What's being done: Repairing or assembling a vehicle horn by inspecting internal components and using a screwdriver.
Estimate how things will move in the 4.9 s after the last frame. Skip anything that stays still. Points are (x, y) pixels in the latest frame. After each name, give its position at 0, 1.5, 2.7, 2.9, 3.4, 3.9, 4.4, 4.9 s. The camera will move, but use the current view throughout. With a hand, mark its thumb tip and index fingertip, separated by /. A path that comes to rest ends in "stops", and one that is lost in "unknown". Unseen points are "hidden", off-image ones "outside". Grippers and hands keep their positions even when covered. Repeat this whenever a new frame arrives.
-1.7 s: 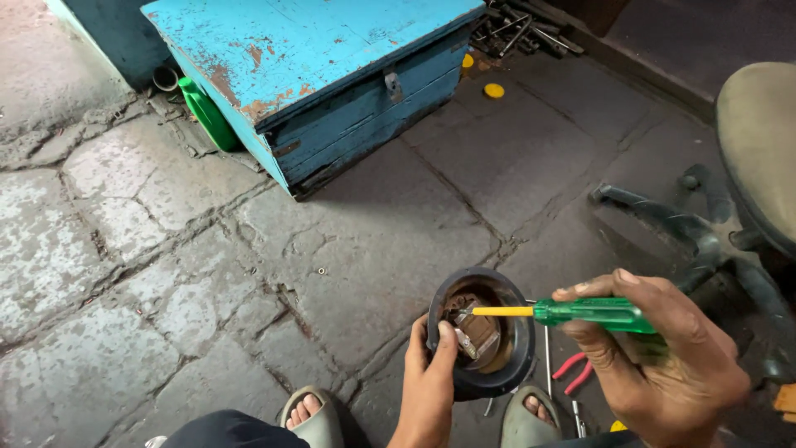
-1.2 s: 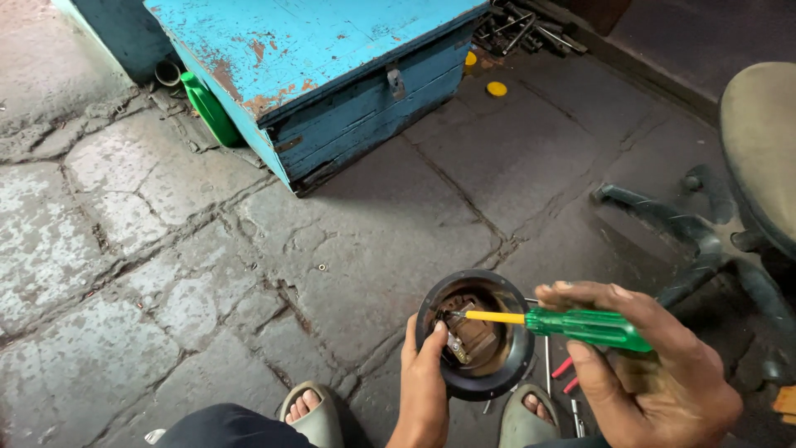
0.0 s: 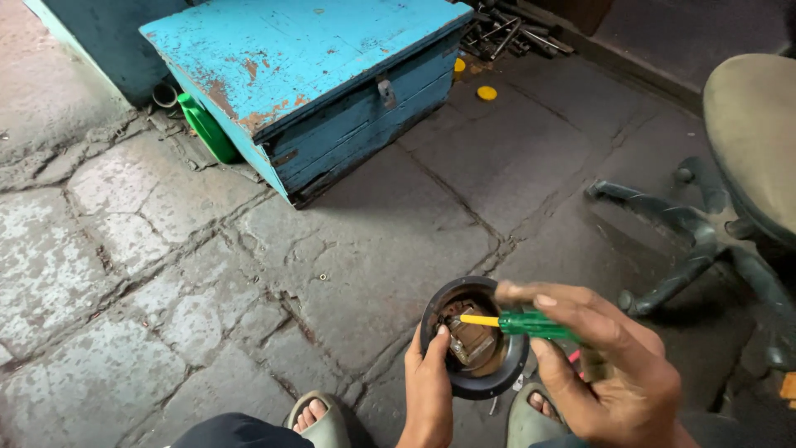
green and yellow screwdriver: (512, 324) (512, 310) (492, 311) (492, 310) (493, 308) (499, 306) (506, 306) (514, 314)
left hand: (442, 327)/(454, 313) (438, 316)/(423, 313) (430, 317)/(445, 314) (430, 317)/(445, 313) (432, 318)/(445, 312) (434, 318)/(448, 311) (431, 320)/(443, 316) (432, 333)/(444, 320)
right hand: (536, 336)/(541, 290) (533, 325)/(556, 271) (512, 321)/(526, 267) (518, 319)/(528, 266) (516, 324)/(530, 267) (519, 320)/(540, 258) (535, 312)/(555, 249) (543, 327)/(570, 286)

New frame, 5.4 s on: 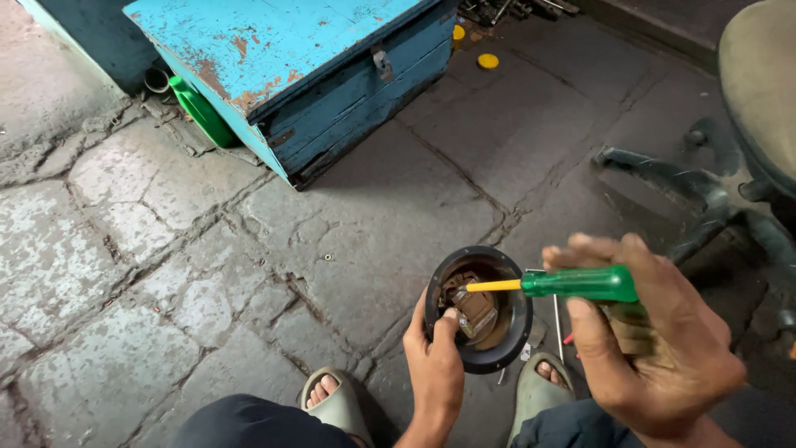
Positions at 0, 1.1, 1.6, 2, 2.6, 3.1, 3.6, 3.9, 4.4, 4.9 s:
green and yellow screwdriver: (537, 284) (537, 296) (533, 293) (536, 297) (527, 295) (529, 299) (527, 296) (528, 291) (534, 291) (532, 303)
left hand: (449, 312)/(449, 283) (470, 312)/(452, 282) (464, 310)/(447, 283) stops
right hand: (581, 296)/(618, 237) (565, 302)/(612, 254) (578, 297)/(606, 250) (568, 303)/(605, 266) (564, 305)/(592, 251) (555, 311)/(590, 271) (556, 308)/(592, 254) (551, 301)/(592, 249) (561, 313)/(619, 238) (550, 315)/(596, 264)

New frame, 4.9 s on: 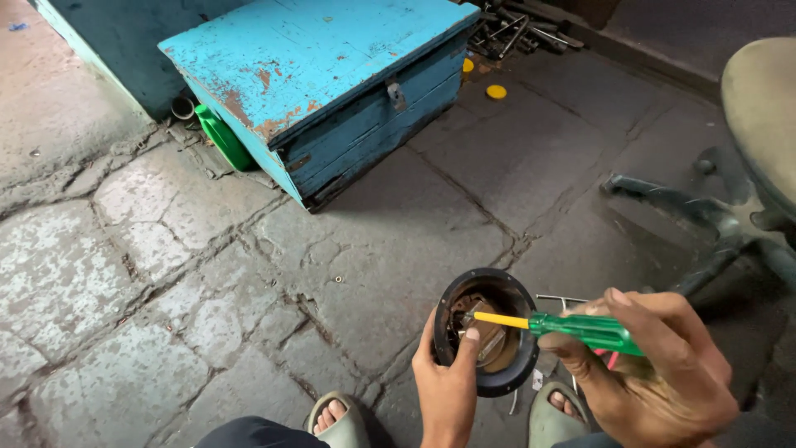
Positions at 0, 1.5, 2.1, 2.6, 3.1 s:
right hand: (561, 337)/(606, 289) (560, 324)/(597, 270) (549, 337)/(604, 276) (561, 328)/(593, 270) (545, 332)/(584, 289)

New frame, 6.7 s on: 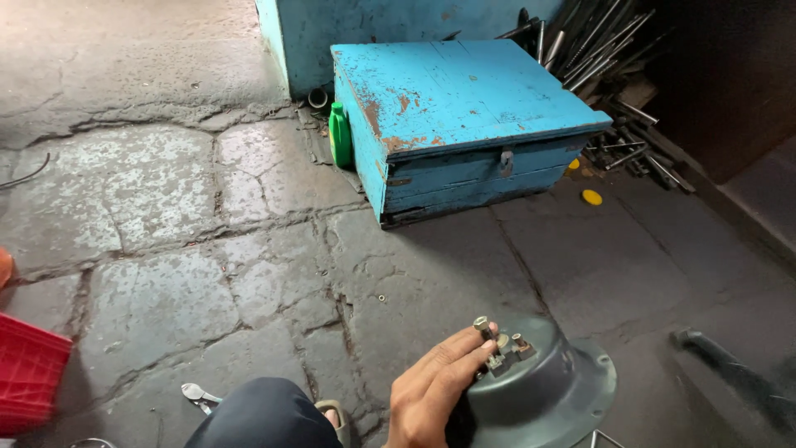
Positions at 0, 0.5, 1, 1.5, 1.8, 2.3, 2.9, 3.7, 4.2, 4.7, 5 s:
black round horn housing: (532, 383) (536, 386) (534, 387) (523, 391) (514, 384) (498, 352) (553, 418) (557, 436) outside outside outside
green and yellow screwdriver: hidden hidden hidden hidden (532, 442) (655, 415) (647, 438) (641, 410) (667, 432) outside outside
left hand: (491, 384)/(487, 345) (492, 384)/(489, 344) (502, 399)/(489, 340) (512, 422)/(483, 344) (507, 406)/(481, 342) (488, 367)/(478, 326) (541, 441)/(535, 380) outside/(555, 399) outside/(573, 416) outside/(574, 418) outside/(558, 422)

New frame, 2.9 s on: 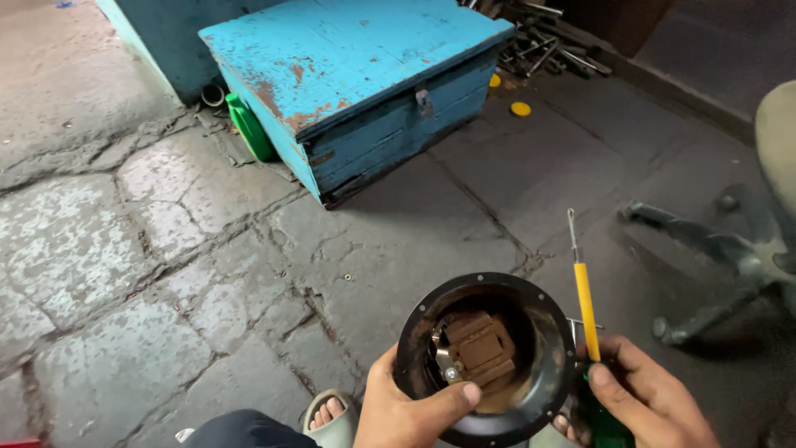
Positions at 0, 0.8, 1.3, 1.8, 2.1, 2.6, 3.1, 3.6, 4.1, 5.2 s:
black round horn housing: (485, 358) (502, 368) (519, 377) (520, 381) (522, 383) (531, 386) (521, 380) (411, 330) (392, 325) (402, 230)
green and yellow screwdriver: (590, 333) (577, 311) (597, 327) (614, 338) (627, 348) (633, 341) (607, 344) (529, 375) (523, 375) (526, 318)
left hand: (474, 388)/(464, 326) (478, 414)/(486, 338) (513, 433)/(506, 348) (514, 433)/(507, 349) (498, 428)/(498, 357) (480, 404)/(488, 372) (509, 424)/(506, 396) (441, 351)/(416, 329) (412, 347)/(386, 340) (409, 258)/(381, 239)
right hand: (594, 367)/(576, 353) (594, 363)/(576, 351) (583, 379)/(575, 349) (589, 394)/(578, 349) (589, 398)/(584, 348) (595, 388)/(593, 344) (600, 360)/(569, 343) (564, 425)/(552, 381) (557, 416)/(544, 377) (562, 354)/(554, 332)

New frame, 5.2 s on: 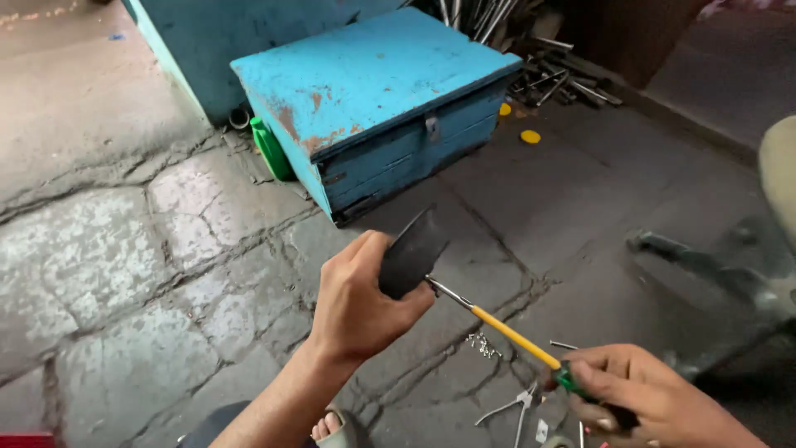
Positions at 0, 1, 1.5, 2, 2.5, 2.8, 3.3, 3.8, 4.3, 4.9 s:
black round horn housing: (410, 255) (402, 258) (413, 265) (410, 264) (414, 268) stops
green and yellow screwdriver: (532, 350) (520, 352) (532, 362) (527, 351) (529, 356) (527, 360) (529, 361) (530, 370) (531, 358) (531, 363)
left hand: (416, 282)/(391, 262) (415, 283)/(391, 264) (423, 291)/(399, 267) (424, 290)/(399, 269) (424, 296)/(405, 261) (422, 296)/(401, 272) stops
right hand: (568, 389)/(561, 367) (548, 398)/(558, 372) (569, 395)/(564, 367) (563, 388)/(561, 362) (566, 404)/(567, 373) (565, 404)/(564, 368) (560, 409)/(566, 375) (577, 389)/(563, 411) (564, 401)/(569, 372) (561, 409)/(570, 377)

